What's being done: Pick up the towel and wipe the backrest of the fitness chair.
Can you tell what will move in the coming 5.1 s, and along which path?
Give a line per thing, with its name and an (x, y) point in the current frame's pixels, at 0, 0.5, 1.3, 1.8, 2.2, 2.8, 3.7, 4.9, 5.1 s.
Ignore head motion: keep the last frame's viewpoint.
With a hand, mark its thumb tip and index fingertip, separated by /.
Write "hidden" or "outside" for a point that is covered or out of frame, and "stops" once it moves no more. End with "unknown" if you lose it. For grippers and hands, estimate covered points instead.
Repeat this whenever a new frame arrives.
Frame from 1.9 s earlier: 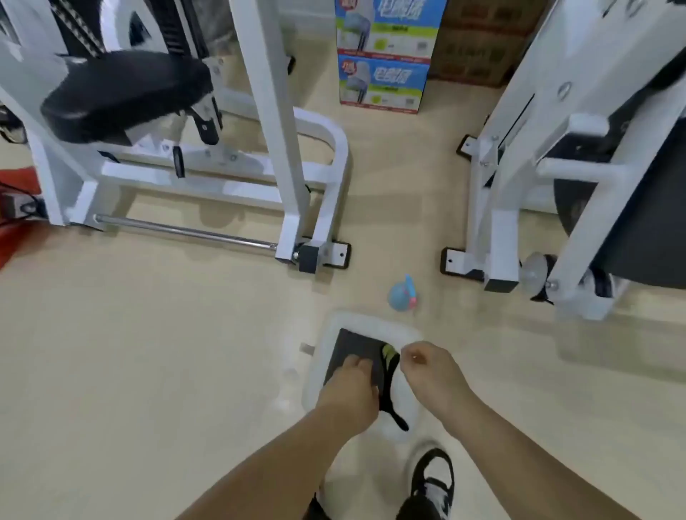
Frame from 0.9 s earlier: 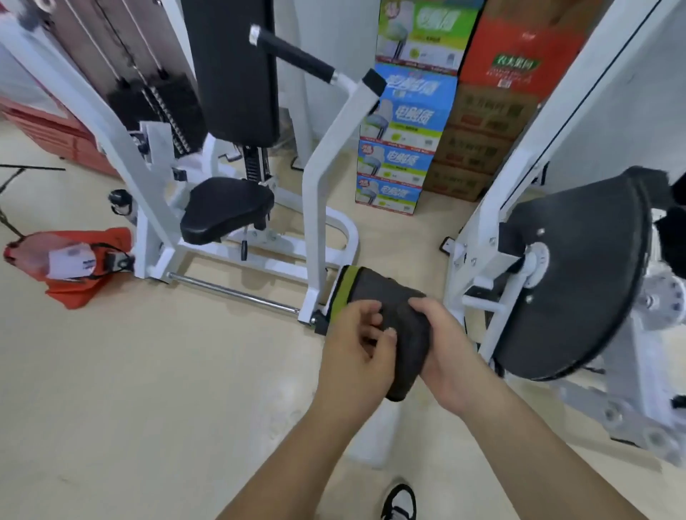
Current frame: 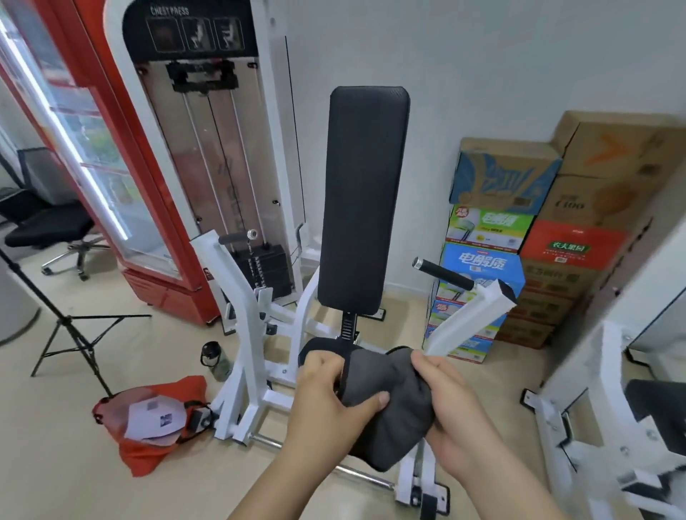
gray and green towel: (386, 402) (346, 239) (325, 160) (351, 95) (384, 147) (355, 133) (395, 143) (350, 98) (359, 153)
left hand: (388, 398)/(358, 387) (347, 219)/(337, 214) (323, 140)/(321, 147) (359, 102)/(353, 93) (384, 154)/(388, 148) (355, 140)/(358, 132) (394, 153)/(402, 147) (352, 113)/(352, 101) (359, 166)/(362, 151)
right hand: (407, 354)/(400, 365) (354, 213)/(353, 231) (367, 125)/(371, 123) (398, 87)/(402, 86) (401, 91)/(405, 88) (399, 88)/(403, 86) (423, 103)/(419, 111) (404, 90)/(411, 93) (405, 91)/(417, 94)

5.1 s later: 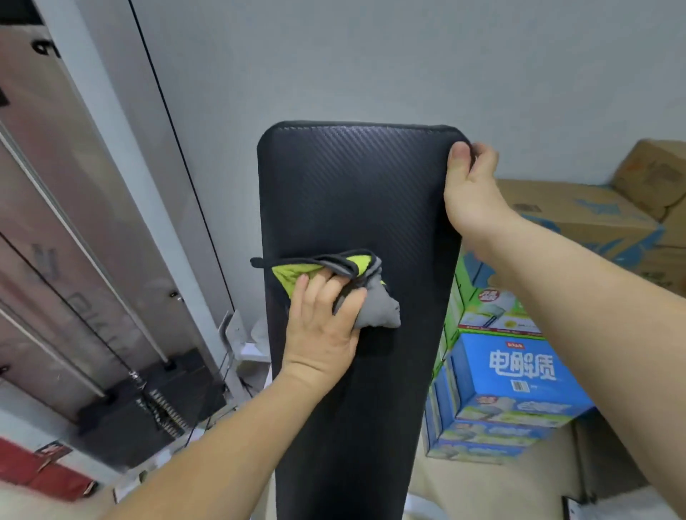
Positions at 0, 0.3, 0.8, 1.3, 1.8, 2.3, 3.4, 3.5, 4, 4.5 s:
gray and green towel: (343, 284) (320, 284) (406, 222) (341, 297) (285, 244) (273, 291) (267, 237) (306, 188) (425, 298) (573, 202)
left hand: (345, 313)/(352, 285) (311, 302)/(327, 288) (420, 259)/(430, 233) (327, 318)/(354, 305) (283, 281)/(298, 242) (280, 307)/(257, 279) (278, 252)/(265, 224) (330, 233)/(320, 185) (419, 308)/(431, 275) (435, 210)/(423, 143)
right hand: (462, 146)/(473, 145) (437, 308)/(452, 299) (473, 316)/(455, 306) (431, 336)/(430, 327) (368, 264)/(385, 205) (308, 201)/(332, 139) (352, 281)/(370, 228) (396, 284)/(407, 243) (464, 295)/(457, 293) (555, 171)/(559, 166)

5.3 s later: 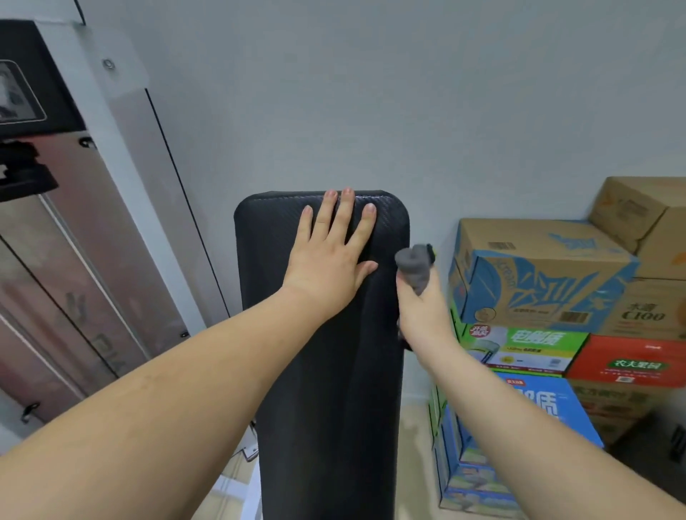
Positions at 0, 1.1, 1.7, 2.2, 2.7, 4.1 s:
gray and green towel: (415, 273) (370, 478) (268, 390) (317, 419) (281, 440) outside
left hand: (376, 256)/(366, 199) (298, 486)/(297, 416) (267, 394)/(256, 374) (329, 440)/(325, 403) (286, 456)/(282, 424) outside
right hand: (399, 266)/(408, 262) (362, 455)/(369, 440) (386, 412)/(394, 402) (379, 418)/(401, 391) (376, 460)/(392, 437) outside/(386, 518)

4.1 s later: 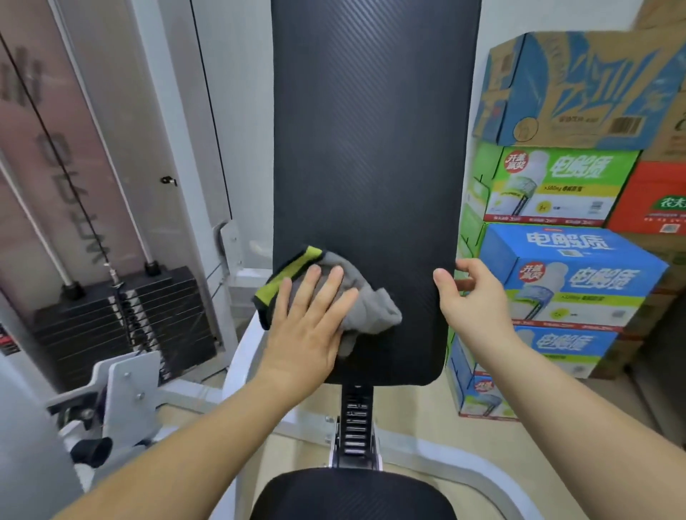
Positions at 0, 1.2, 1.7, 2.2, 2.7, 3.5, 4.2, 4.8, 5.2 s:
gray and green towel: (332, 295) (305, 288) (395, 220) (305, 320) (276, 112) outside (293, 349) (368, 97) (510, 178)
left hand: (334, 323)/(345, 285) (305, 310)/(303, 281) (412, 255)/(421, 222) (291, 344)/(309, 316) (276, 130)/(277, 116) (284, 9)/outside (280, 371)/(282, 346) (381, 124)/(381, 78) (499, 199)/(507, 199)
right hand: (439, 266)/(447, 260) (427, 316)/(452, 316) (473, 307)/(463, 294) (397, 312)/(395, 289) (299, 153)/(309, 101) (330, 136)/(321, 89) (323, 302)/(313, 286) (439, 191)/(426, 192) (481, 180)/(471, 195)

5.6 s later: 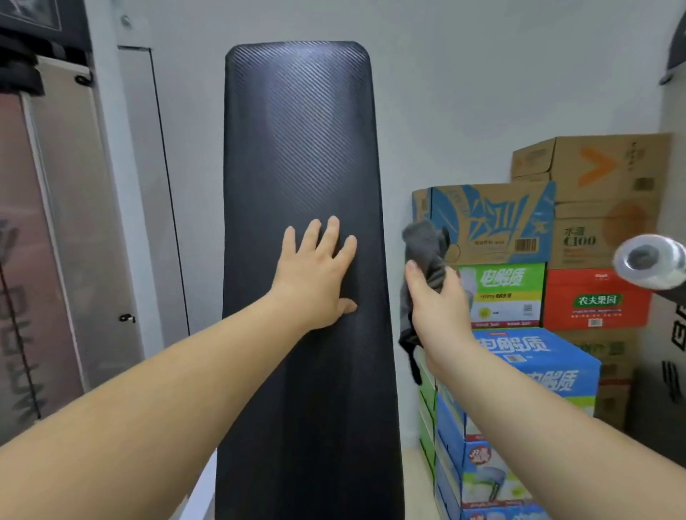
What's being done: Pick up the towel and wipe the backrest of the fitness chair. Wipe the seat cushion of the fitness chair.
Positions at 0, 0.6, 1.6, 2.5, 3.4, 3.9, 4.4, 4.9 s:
gray and green towel: (423, 268) (375, 201) (390, 292) (392, 468) outside outside outside outside
left hand: (359, 300)/(352, 231) (357, 292)/(343, 218) (354, 316)/(346, 264) outside outside outside outside outside
right hand: (410, 260)/(411, 268) (375, 213)/(375, 211) (387, 302)/(387, 297) (375, 490)/(406, 473) outside outside outside outside

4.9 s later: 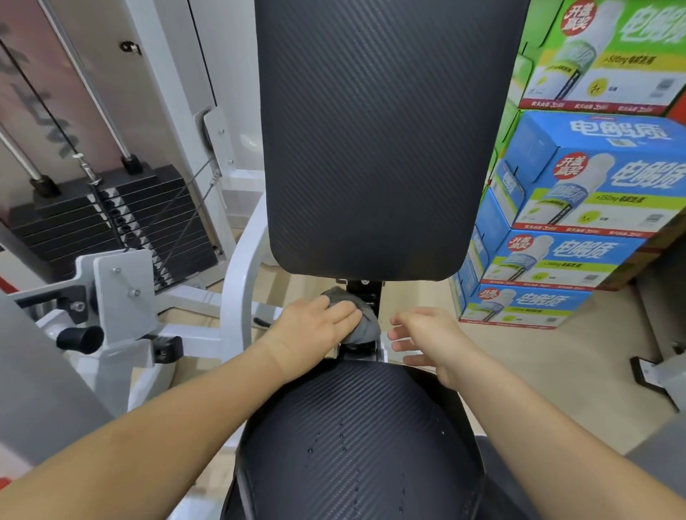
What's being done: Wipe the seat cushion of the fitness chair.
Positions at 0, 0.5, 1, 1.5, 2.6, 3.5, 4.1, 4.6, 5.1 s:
gray and green towel: (354, 317) (366, 335) (348, 323) (342, 328) (363, 406) (385, 492) (311, 378) (311, 397) (257, 415)
left hand: (322, 329)/(343, 317) (353, 339)/(369, 334) (323, 326)/(336, 315) (325, 335)/(325, 322) (362, 436)/(368, 389) outside/(397, 482) (290, 396)/(294, 372) (261, 430)/(285, 396) (205, 488)/(234, 453)
right hand: (399, 321)/(391, 323) (404, 324)/(397, 329) (397, 318)/(387, 317) (408, 329)/(390, 325) (444, 380)/(431, 393) (376, 429)/(361, 409) (314, 373)/(338, 347) (318, 405)/(336, 397) (237, 428)/(268, 374)

